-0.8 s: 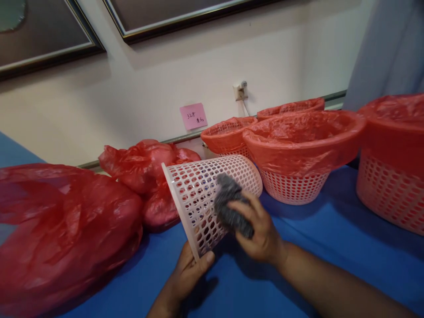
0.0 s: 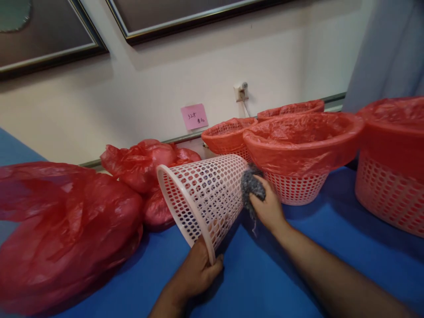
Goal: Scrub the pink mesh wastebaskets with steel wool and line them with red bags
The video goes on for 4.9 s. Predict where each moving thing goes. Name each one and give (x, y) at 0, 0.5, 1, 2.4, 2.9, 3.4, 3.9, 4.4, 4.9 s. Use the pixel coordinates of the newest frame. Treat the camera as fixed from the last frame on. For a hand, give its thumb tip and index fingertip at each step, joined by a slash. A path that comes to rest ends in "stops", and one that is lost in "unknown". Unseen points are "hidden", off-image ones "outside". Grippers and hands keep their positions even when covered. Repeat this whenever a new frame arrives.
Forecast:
pink mesh wastebasket: (205, 198) (209, 195) hidden (209, 189) (205, 191) (203, 198) (211, 193) (208, 191) (202, 197)
gray steel wool scrubber: (250, 187) (218, 235) (235, 198) (220, 235) (227, 208) (250, 188) (222, 218) (219, 228) (249, 188)
left hand: (222, 258)/(227, 222) (222, 262)/(222, 229) unknown
right hand: (251, 194)/(251, 177) (230, 265)/(213, 244) (239, 216)/(236, 193) (228, 264)/(212, 240) (235, 231)/(224, 206) (250, 197)/(251, 179) (234, 236)/(222, 216) (232, 249)/(214, 229) (248, 197)/(249, 180)

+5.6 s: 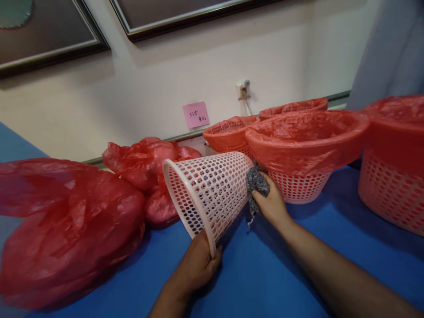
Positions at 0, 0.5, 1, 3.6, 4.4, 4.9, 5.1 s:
gray steel wool scrubber: (256, 185) (218, 232) (226, 229) (228, 213) (252, 187) (221, 230) (245, 190)
left hand: (221, 247)/(232, 221) (223, 253)/(223, 225) (231, 257)/(238, 231) (219, 254)/(221, 222) (226, 252)/(235, 224) (224, 251)/(225, 225) (218, 242)/(217, 217)
right hand: (252, 192)/(255, 174) (230, 258)/(213, 237) (235, 248)/(223, 220) (236, 233)/(227, 206) (250, 195)/(251, 176) (232, 262)/(214, 237) (246, 204)/(244, 183)

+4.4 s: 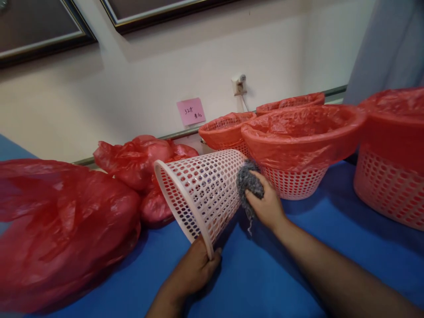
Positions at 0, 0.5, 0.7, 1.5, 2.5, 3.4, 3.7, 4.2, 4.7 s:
gray steel wool scrubber: (248, 185) (216, 230) (241, 188) (248, 186) (230, 197) (248, 183) (215, 235) (237, 193) (235, 192)
left hand: (223, 250)/(231, 223) (220, 250)/(221, 223) (214, 241)/(213, 216) (222, 248)/(230, 218) (223, 249)/(233, 225) (203, 242)/(202, 212) (217, 249)/(227, 226) (216, 249)/(224, 220) (206, 241)/(203, 214)
right hand: (246, 193)/(247, 174) (227, 261)/(208, 237) (242, 202)/(240, 180) (246, 192)/(246, 172) (236, 217)/(231, 191) (246, 191)/(247, 171) (221, 266)/(204, 244) (237, 207)/(236, 180) (238, 207)/(233, 183)

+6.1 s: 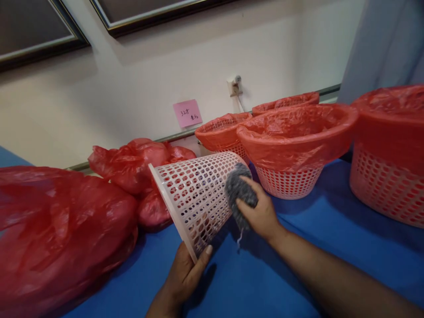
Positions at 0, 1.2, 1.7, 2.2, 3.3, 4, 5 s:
pink mesh wastebasket: (197, 197) (191, 197) (191, 202) (193, 201) (192, 201) (194, 199) (189, 205)
gray steel wool scrubber: (239, 193) (214, 229) (246, 188) (228, 202) (246, 189) (248, 190) (246, 192)
left hand: (209, 245)/(211, 218) (194, 260)/(199, 216) (203, 257)/(203, 224) (211, 260)/(223, 229) (207, 251)/(208, 222) (219, 260)/(226, 225) (218, 264)/(215, 225)
right hand: (239, 200)/(238, 178) (224, 260)/(205, 231) (243, 193)/(244, 174) (231, 221)/(226, 194) (242, 191)/(245, 175) (245, 187)/(247, 175) (242, 193)/(243, 175)

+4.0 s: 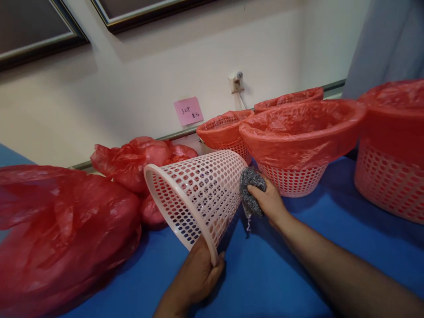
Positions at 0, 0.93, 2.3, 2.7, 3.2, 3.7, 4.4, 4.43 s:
gray steel wool scrubber: (251, 187) (248, 190) (220, 232) (240, 196) (250, 187) (219, 229) (221, 241) (221, 233)
left hand: (223, 258)/(229, 223) (222, 262)/(218, 223) unknown
right hand: (248, 185)/(249, 172) (245, 190)/(246, 173) (230, 253)/(215, 226) (239, 205)/(238, 180) (246, 188)/(247, 171) (230, 257)/(210, 229) (229, 272)/(210, 239) (229, 258)/(213, 226)

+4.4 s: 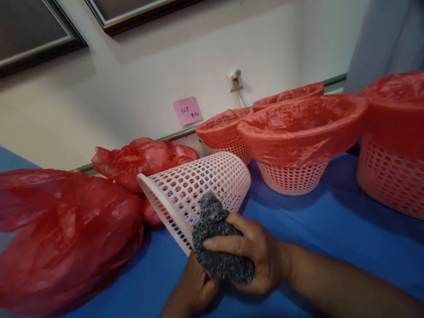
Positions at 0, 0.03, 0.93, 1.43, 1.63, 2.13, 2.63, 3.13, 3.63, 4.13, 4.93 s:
pink mesh wastebasket: (195, 198) (194, 200) (198, 198) (194, 198) (193, 198) (191, 202) (191, 201) (191, 202) (194, 201) (184, 210) (189, 206)
gray steel wool scrubber: (219, 241) (219, 233) (253, 182) (218, 228) (218, 228) (228, 209) (215, 240) (234, 198) (249, 186) (225, 214) (229, 204)
left hand: (223, 265)/(230, 238) (221, 263)/(228, 235) (224, 261)/(236, 225) (211, 273)/(212, 226) (208, 258)/(211, 228) (221, 261)/(227, 234) (218, 266)/(215, 234) (219, 260)/(225, 230) (231, 268)/(231, 227) (220, 269)/(217, 232) (211, 269)/(215, 238)
right hand: (227, 271)/(207, 240) (228, 257)/(211, 226) (250, 182)/(250, 166) (229, 257)/(207, 233) (229, 250)/(210, 226) (232, 229)/(224, 196) (226, 266)/(206, 238) (234, 214)/(230, 185) (246, 186)/(245, 168) (235, 236)/(215, 211) (236, 216)/(225, 191)

